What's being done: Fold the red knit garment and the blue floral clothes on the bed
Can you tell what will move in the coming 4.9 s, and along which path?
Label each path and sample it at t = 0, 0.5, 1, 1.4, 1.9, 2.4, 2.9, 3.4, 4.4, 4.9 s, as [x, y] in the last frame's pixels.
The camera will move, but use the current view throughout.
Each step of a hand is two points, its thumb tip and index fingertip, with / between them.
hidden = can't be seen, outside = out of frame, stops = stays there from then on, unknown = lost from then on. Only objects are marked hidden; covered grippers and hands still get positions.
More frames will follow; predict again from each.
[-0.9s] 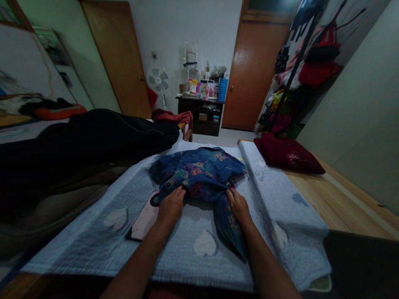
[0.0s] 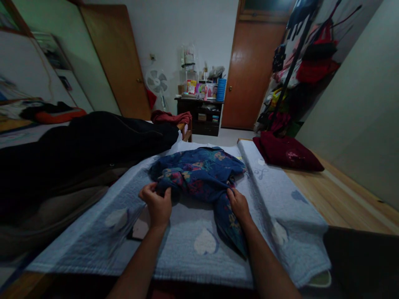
blue floral shirt: [201, 175] [201, 176] [201, 175] [200, 178] [200, 185] [201, 186] [200, 186] [201, 189] stops
left hand: [168, 187]/[155, 181] [185, 190]/[179, 178] [185, 185]/[185, 180] [173, 177]/[173, 174] [184, 201]/[182, 193] [193, 222]/[201, 205] [189, 217]/[198, 209] [195, 215]/[207, 196] [199, 212]/[205, 211] [200, 222]/[214, 203]
right hand: [228, 189]/[225, 193] [228, 189]/[225, 192] [228, 190]/[225, 193] [229, 190]/[226, 193] [228, 190]/[225, 193] [228, 190]/[226, 192] [228, 190]/[225, 193] [227, 190]/[225, 192] [235, 216]/[230, 204] [236, 210]/[229, 208]

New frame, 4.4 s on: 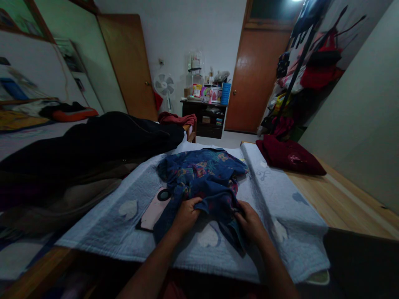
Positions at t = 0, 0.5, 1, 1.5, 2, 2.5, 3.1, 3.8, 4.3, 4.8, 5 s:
left hand: [203, 207]/[209, 207] [203, 216]/[217, 200] [219, 223]/[220, 202] [225, 238]/[222, 196] [215, 215]/[222, 198] [219, 209]/[224, 205] [208, 232]/[217, 203] [206, 226]/[215, 213] [213, 225]/[225, 209] [226, 241]/[234, 225] [224, 239]/[233, 221]
right hand: [237, 213]/[232, 202] [238, 207]/[232, 205] [240, 216]/[241, 206] [245, 205]/[242, 194] [243, 209]/[241, 194] [248, 208]/[245, 205] [242, 208]/[239, 211] [232, 198]/[240, 188] [242, 188]/[239, 178] [246, 189]/[244, 180] [228, 194]/[229, 183]

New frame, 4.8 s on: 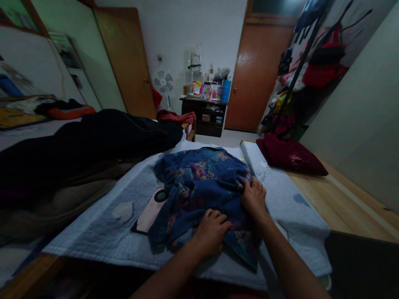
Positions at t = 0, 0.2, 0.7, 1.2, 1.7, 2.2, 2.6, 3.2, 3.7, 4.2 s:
left hand: [224, 245]/[233, 227] [223, 242]/[232, 224] [209, 219]/[218, 213] [204, 228]/[210, 206] [199, 224]/[211, 213] stops
right hand: [246, 190]/[244, 181] [227, 195]/[228, 183] [227, 197]/[226, 189] stops

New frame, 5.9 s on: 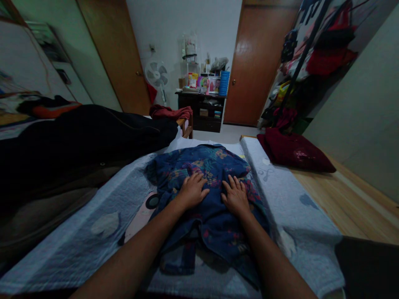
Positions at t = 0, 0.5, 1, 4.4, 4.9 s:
blue floral shirt: [203, 198] [203, 197] [203, 198] [206, 184] [207, 185]
left hand: [209, 190]/[208, 182] [209, 203]/[207, 188] [204, 189]/[204, 185] [188, 148]/[191, 141] unknown
right hand: [223, 194]/[223, 181] [223, 194]/[223, 182] [226, 177]/[228, 181] [234, 148]/[235, 147] [237, 145]/[236, 144]

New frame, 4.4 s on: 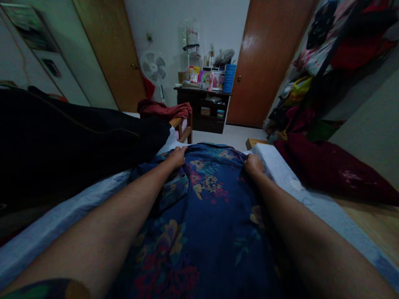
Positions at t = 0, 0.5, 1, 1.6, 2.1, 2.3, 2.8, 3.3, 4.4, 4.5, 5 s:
blue floral shirt: [208, 213] [208, 211] [208, 207] [206, 207] [204, 208] [204, 208] [214, 224] [202, 227] [206, 225] [207, 226] [208, 229]
right hand: [247, 160]/[247, 158] [251, 156]/[248, 154] [249, 149]/[246, 149] [226, 162]/[229, 156] [217, 171]/[218, 163] [236, 177]/[237, 173] [265, 203]/[265, 198] [238, 195]/[229, 187] [306, 184]/[313, 170] unknown

